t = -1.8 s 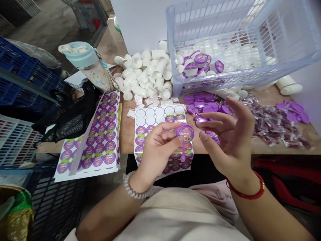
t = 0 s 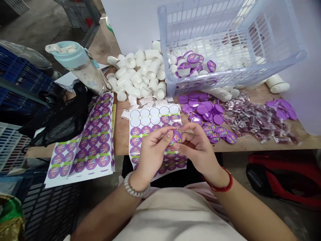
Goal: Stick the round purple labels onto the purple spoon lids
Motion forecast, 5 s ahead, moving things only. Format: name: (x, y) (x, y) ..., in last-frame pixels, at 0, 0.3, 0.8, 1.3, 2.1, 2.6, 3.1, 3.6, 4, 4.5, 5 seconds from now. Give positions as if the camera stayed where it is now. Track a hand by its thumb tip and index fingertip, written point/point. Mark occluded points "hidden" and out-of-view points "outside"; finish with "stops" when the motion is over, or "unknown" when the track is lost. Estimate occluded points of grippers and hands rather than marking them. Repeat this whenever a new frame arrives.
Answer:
purple spoon lid: (175, 137) (175, 139) (188, 132) (192, 132) (192, 132) hidden hidden hidden hidden hidden hidden
purple spoon lid: hidden hidden (195, 119) (195, 119) (153, 126) (154, 110) (154, 111) (154, 112) (154, 113) (153, 112) (151, 107)
partly used sheet of purple labels: (156, 137) (156, 137) (156, 137) (156, 137) (157, 141) (158, 143) (158, 142) (156, 142) (156, 142) (155, 142) (152, 142)
round purple label: (175, 137) (175, 139) (188, 132) (192, 132) (192, 132) hidden hidden hidden hidden hidden hidden
round purple label: hidden hidden hidden hidden hidden hidden (162, 114) (161, 113) (161, 114) (160, 114) (171, 125)
left hand: (176, 130)/(178, 129) (175, 132)/(176, 134) (175, 135)/(172, 125) (170, 137)/(171, 128) (148, 130)/(159, 119) (159, 121)/(157, 110) (156, 119)/(158, 115) (155, 117)/(159, 117) (155, 118)/(159, 117) (156, 117)/(159, 116) (158, 116)/(159, 109)
right hand: (174, 144)/(182, 132) (171, 146)/(178, 135) (193, 134)/(187, 128) (191, 122)/(196, 107) (180, 129)/(174, 121) (165, 118)/(161, 111) (163, 116)/(162, 113) (163, 116)/(161, 119) (164, 115)/(162, 118) (163, 115)/(163, 118) (169, 126)/(167, 122)

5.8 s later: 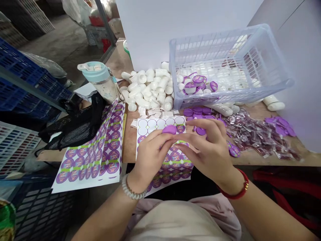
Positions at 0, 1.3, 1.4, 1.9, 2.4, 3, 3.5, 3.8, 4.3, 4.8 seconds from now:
purple spoon lid: (170, 130) (180, 135) (180, 135) (180, 135) (180, 136) (181, 143) (193, 154) (184, 154) (185, 149) (203, 141)
round purple label: (180, 139) (181, 138) (181, 138) (180, 138) (180, 138) (182, 144) (193, 154) (184, 154) (185, 149) (203, 141)
left hand: (172, 139)/(176, 139) (186, 146)/(179, 123) (186, 146)/(178, 123) (186, 146)/(179, 124) (186, 145)/(179, 125) (186, 143)/(178, 135) (193, 154)/(193, 150) (190, 150)/(190, 153) (182, 144)/(182, 150) (174, 143)/(171, 131)
right hand: (179, 142)/(177, 137) (185, 134)/(188, 135) (184, 134)/(188, 135) (183, 135)/(188, 134) (183, 136)/(186, 137) (185, 156)/(201, 122) (182, 162)/(183, 132) (180, 162)/(175, 142) (180, 157)/(181, 144) (207, 137)/(205, 132)

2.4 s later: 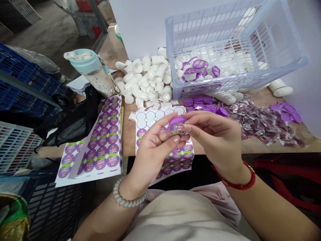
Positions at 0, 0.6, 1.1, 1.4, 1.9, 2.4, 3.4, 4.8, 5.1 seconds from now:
purple spoon lid: (179, 125) (180, 133) (194, 144) (184, 144) (185, 139) (204, 130) stops
partly used sheet of purple labels: (165, 143) (165, 143) (165, 143) (165, 143) (165, 143) (165, 143) (170, 145) (173, 146) (173, 147)
round purple label: (179, 127) (181, 133) (194, 144) (184, 144) (185, 139) (204, 130) stops
left hand: (186, 135)/(177, 114) (185, 132)/(177, 125) (194, 144)/(194, 140) (190, 140)/(190, 144) (182, 135)/(182, 141) (174, 134)/(170, 122) (176, 119)/(178, 117) (173, 117)/(178, 115) (173, 115)/(176, 114)
right hand: (182, 126)/(186, 127) (185, 146)/(202, 109) (182, 152)/(182, 121) (180, 153)/(174, 133) (180, 147)/(181, 134) (208, 127)/(206, 121) (179, 116)/(179, 114) (179, 126)/(181, 128) (182, 121)/(179, 123)

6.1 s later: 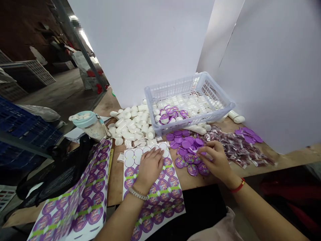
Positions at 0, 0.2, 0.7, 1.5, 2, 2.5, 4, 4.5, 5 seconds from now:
purple spoon lid: hidden hidden hidden (191, 142) (193, 154) (197, 170) (190, 176) (189, 183) (187, 178)
round purple label: (200, 153) (204, 152) (216, 160) (220, 154) (209, 153) (199, 172) (190, 176) (189, 183) (187, 178)
left hand: (161, 157)/(165, 151) (164, 160)/(165, 151) (188, 147)/(183, 141) (189, 144)/(193, 140) (199, 153)/(199, 145) (212, 184)/(206, 153) (196, 178)/(194, 164) (193, 178)/(193, 176) (192, 179)/(190, 173)
right hand: (200, 152)/(198, 154) (205, 152)/(205, 151) (219, 161)/(217, 162) (223, 157)/(224, 157) (216, 154)/(215, 154) (206, 170)/(208, 172) (194, 196)/(211, 153) (185, 191)/(188, 169) (189, 174)/(189, 173)

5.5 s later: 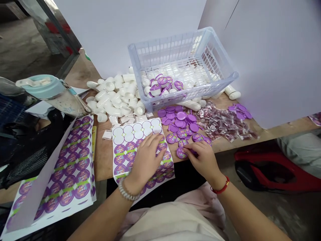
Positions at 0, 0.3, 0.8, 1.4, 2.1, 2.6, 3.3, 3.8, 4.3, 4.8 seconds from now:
purple spoon lid: (182, 153) (182, 145) stops
purple spoon lid: hidden hidden (164, 120) (102, 141) (99, 141) (106, 144) hidden hidden hidden hidden
partly used sheet of purple labels: (142, 153) (142, 153) (142, 153) (141, 160) (144, 158) (142, 156) (134, 156) (132, 157) stops
round purple label: (182, 153) (182, 145) stops
round purple label: (119, 149) (119, 149) (119, 149) (119, 149) (118, 148) (117, 147) (107, 148) stops
left hand: (165, 147)/(165, 136) (162, 145)/(160, 132) (153, 136)/(148, 124) (110, 149)/(115, 142) (122, 146)/(111, 134) (119, 150)/(113, 136) (103, 144)/(106, 142) (103, 149)/(105, 142) (104, 150)/(104, 144) (106, 152)/(105, 144)
right hand: (185, 148)/(184, 149) (187, 138)/(184, 136) (166, 120)/(164, 120) (138, 163)/(132, 149) (125, 155)/(120, 140) (122, 150)/(114, 146) (114, 152)/(108, 150) (113, 151)/(108, 155) (112, 152)/(110, 156) (114, 153)/(111, 159)

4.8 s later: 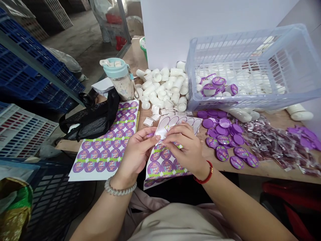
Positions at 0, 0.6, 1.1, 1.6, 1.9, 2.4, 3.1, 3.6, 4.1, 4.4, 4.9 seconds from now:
purple spoon lid: hidden (131, 118) (176, 139) (183, 143) (183, 144) (182, 145) (182, 148) (191, 158) (192, 155) (192, 155) (212, 144)
round purple label: (161, 135) (185, 150) (183, 143) (185, 147) (183, 147) (182, 147) (183, 148) (192, 158) (193, 155) (192, 155) (212, 144)
left hand: (165, 137)/(159, 130) (149, 128)/(144, 119) (182, 149)/(174, 129) (189, 154)/(184, 132) (184, 154)/(182, 132) (183, 155)/(182, 132) (188, 147)/(177, 141) (202, 162)/(196, 152) (200, 154)/(198, 152) (195, 153)/(198, 153) (171, 144)/(166, 127)
right hand: (166, 140)/(163, 144) (178, 148)/(177, 147) (190, 139)/(187, 140) (189, 144)/(186, 145) (187, 144)/(185, 144) (186, 145)/(182, 145) (189, 157)/(201, 125) (188, 165)/(191, 142) (193, 163)/(198, 148) (195, 158)/(197, 155) (219, 142)/(217, 134)

